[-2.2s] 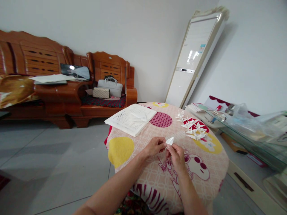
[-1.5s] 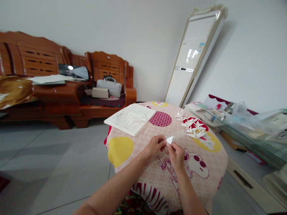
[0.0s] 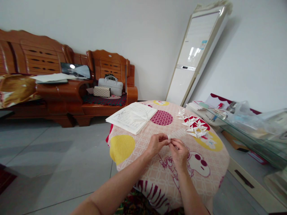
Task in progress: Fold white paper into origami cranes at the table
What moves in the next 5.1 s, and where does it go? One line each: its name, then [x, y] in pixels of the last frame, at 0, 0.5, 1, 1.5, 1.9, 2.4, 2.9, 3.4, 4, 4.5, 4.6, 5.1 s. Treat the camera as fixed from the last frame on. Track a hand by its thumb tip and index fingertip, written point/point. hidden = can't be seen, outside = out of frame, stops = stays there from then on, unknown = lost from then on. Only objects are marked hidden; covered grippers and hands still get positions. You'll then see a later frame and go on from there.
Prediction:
left hand: [171, 142]/[169, 143] [167, 141]/[167, 144] [167, 142]/[168, 146] [166, 142]/[167, 146] [167, 142]/[169, 145] [167, 138]/[167, 143] [166, 137]/[168, 140] [167, 137]/[168, 140] [167, 138]/[166, 140] [165, 143]/[165, 144] [165, 142]/[165, 143] [167, 139]/[166, 145]
right hand: [171, 143]/[169, 142] [171, 143]/[169, 142] [174, 140]/[170, 143] [174, 141]/[170, 143] [173, 141]/[171, 140] [172, 140]/[170, 141] [172, 137]/[168, 140] [172, 138]/[169, 139] [175, 138]/[171, 140] [172, 140]/[171, 145] stops

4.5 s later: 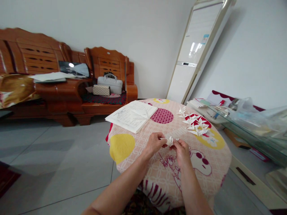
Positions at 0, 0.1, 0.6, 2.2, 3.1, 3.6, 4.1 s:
left hand: [165, 141]/[165, 142] [166, 141]/[165, 142] [168, 138]/[166, 143] [171, 139]/[168, 143] [172, 140]/[170, 142] [168, 140]/[167, 141] unknown
right hand: [173, 139]/[171, 144] [173, 140]/[171, 144] [173, 139]/[171, 145] [175, 140]/[175, 143] [175, 140]/[176, 144] [175, 142]/[176, 146] [174, 143]/[175, 148]

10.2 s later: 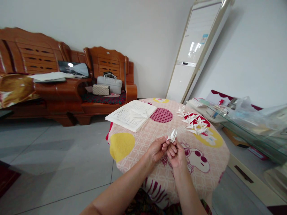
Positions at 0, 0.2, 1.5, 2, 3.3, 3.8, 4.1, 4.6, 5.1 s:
white origami crane: [173, 136] [174, 137] [174, 137] [172, 138] [169, 140] stops
left hand: [168, 138]/[167, 141] [170, 139]/[168, 142] [169, 138]/[170, 140] [174, 143]/[172, 145] [165, 141]/[165, 141] [164, 142]/[165, 143] [163, 143]/[164, 145] [166, 143]/[169, 146] [167, 142]/[171, 144]
right hand: [175, 138]/[175, 145] [175, 138]/[175, 146] [180, 138]/[178, 148] [181, 138]/[178, 149] [175, 140]/[173, 142] [173, 144]/[170, 140] [171, 144]/[170, 143] [171, 142]/[168, 145] [171, 143]/[168, 146]

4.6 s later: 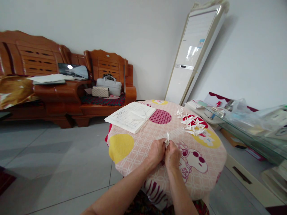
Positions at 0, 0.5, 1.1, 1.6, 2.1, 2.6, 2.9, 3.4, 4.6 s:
left hand: [164, 144]/[167, 147] [165, 143]/[169, 145] [166, 144]/[169, 145] [166, 145]/[169, 148] [165, 145]/[169, 147] [161, 142]/[164, 134] [165, 140]/[165, 137] [163, 140]/[163, 141] [163, 143]/[164, 145]
right hand: [169, 144]/[166, 146] [170, 144]/[166, 147] [171, 145]/[167, 148] [171, 146]/[167, 149] [171, 146]/[166, 149] [172, 145]/[168, 146] [170, 144]/[167, 145] [167, 143]/[165, 140] [168, 144]/[166, 141]

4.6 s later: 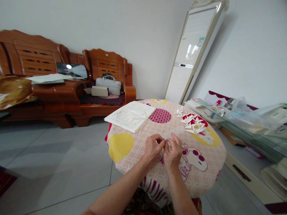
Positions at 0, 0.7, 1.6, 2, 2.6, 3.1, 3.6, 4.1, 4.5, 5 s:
right hand: [168, 142]/[166, 140] [169, 142]/[166, 142] [168, 142]/[166, 142] [169, 142]/[166, 142] [169, 142]/[165, 143] [172, 142]/[170, 140] [174, 141]/[172, 138] [175, 140]/[172, 139] [173, 140]/[172, 136] [174, 140]/[172, 136]

